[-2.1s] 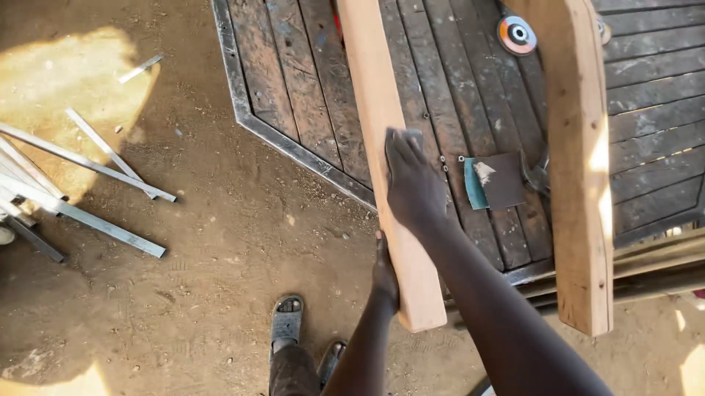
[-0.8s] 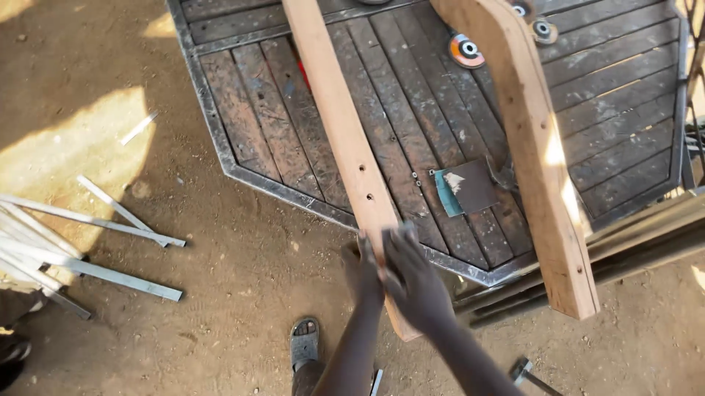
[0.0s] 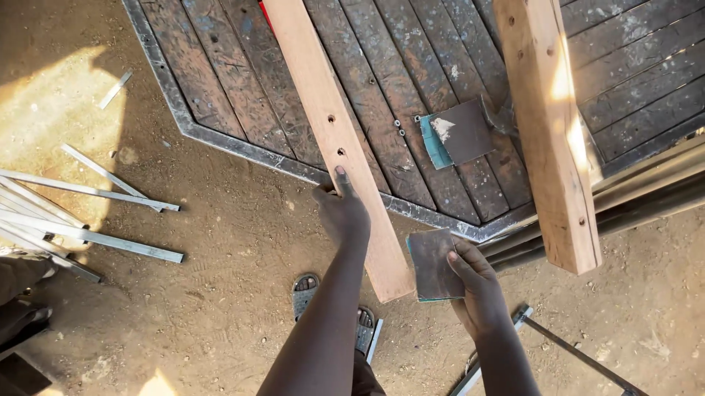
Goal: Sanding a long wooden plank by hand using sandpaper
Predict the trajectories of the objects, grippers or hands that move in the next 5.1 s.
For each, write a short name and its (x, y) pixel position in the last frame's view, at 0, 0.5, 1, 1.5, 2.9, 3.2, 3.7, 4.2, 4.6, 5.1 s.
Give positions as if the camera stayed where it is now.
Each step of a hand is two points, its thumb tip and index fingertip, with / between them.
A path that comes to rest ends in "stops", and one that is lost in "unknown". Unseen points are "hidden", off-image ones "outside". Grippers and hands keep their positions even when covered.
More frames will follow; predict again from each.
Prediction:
folded dark sandpaper sheet: (434, 264) (406, 273) (398, 271) (404, 285) (411, 271) (409, 276) (410, 291) (391, 233) (384, 194) (383, 210)
right hand: (447, 258)/(444, 246) (410, 257)/(403, 250) (406, 261)/(398, 239) (413, 279)/(419, 276) (399, 250)/(419, 241) (409, 253)/(413, 232) (410, 269)/(406, 246) (380, 216)/(395, 212) (373, 181)/(385, 177) (369, 189)/(386, 174)

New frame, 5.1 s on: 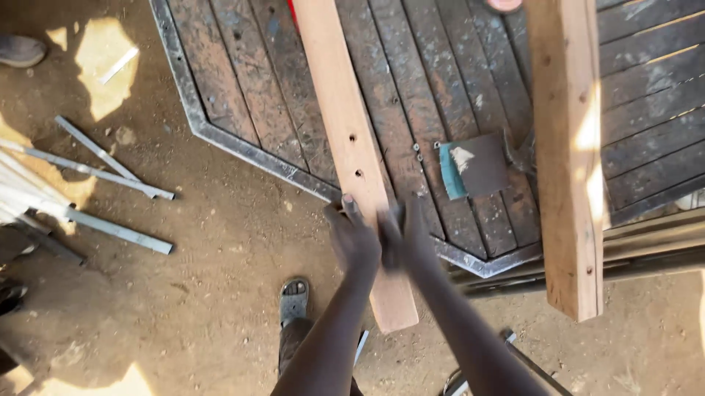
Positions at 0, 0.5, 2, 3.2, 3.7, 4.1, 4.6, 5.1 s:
folded dark sandpaper sheet: (391, 234) (375, 166) (404, 309) (407, 380) (398, 367) (395, 338) (349, 326) (359, 320)
left hand: (346, 194)/(345, 204) (344, 196)/(345, 205) (339, 203)/(341, 205) (406, 370)/(389, 353) (390, 375)/(384, 360) (397, 363)/(380, 366) (356, 327)/(352, 314) (364, 318)/(353, 319)
right hand: (380, 213)/(398, 197) (362, 155)/(382, 148) (398, 284)/(417, 257) (429, 339)/(388, 329) (396, 310)/(387, 322) (409, 348)/(406, 324) (415, 278)/(407, 259) (368, 219)/(387, 191)

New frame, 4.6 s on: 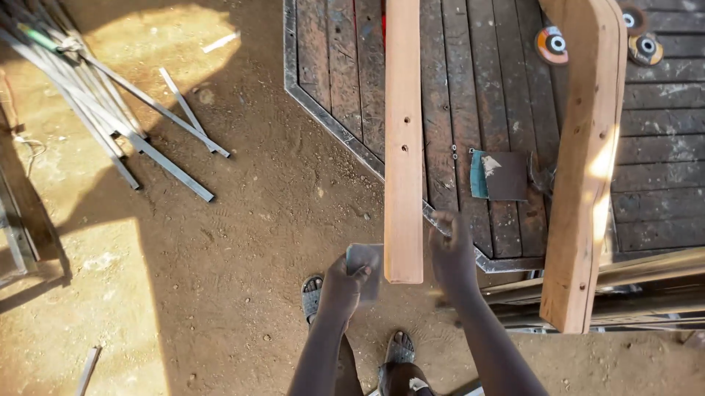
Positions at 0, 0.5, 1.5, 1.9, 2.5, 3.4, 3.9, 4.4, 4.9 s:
folded dark sandpaper sheet: (366, 270) (376, 265) (389, 194) (390, 221) (394, 146) (393, 165) (394, 145) (388, 161) (391, 159)
left hand: (372, 271)/(371, 262) (381, 263)/(371, 263) (394, 181)/(380, 183) (398, 199)/(383, 209) (399, 127)/(383, 136) (396, 136)/(385, 147) (400, 123)/(387, 132) (396, 139)/(383, 149) (397, 134)/(385, 143)
right hand: (433, 236)/(431, 220) (405, 186)/(426, 170) (419, 183)/(421, 176) (423, 189)/(422, 179) (420, 189)/(418, 180) (413, 193)/(419, 179) (420, 182)/(419, 176) stops

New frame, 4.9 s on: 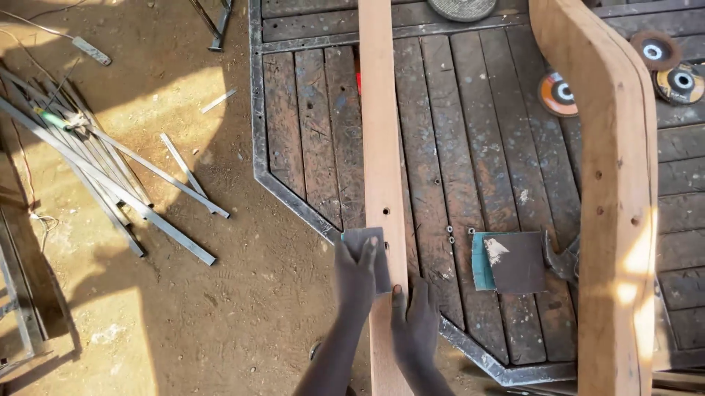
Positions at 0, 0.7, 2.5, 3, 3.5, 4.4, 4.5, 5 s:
folded dark sandpaper sheet: (368, 257) (325, 288) (362, 99) (363, 97) (359, 132) (357, 99) (361, 104) (362, 74)
left hand: (372, 230)/(361, 238) (326, 271)/(324, 284) (372, 89)/(360, 96) (366, 86)/(356, 92) (362, 116)/(347, 116) (361, 76)/(344, 89) (366, 76)/(350, 90) (368, 43)/(345, 50)

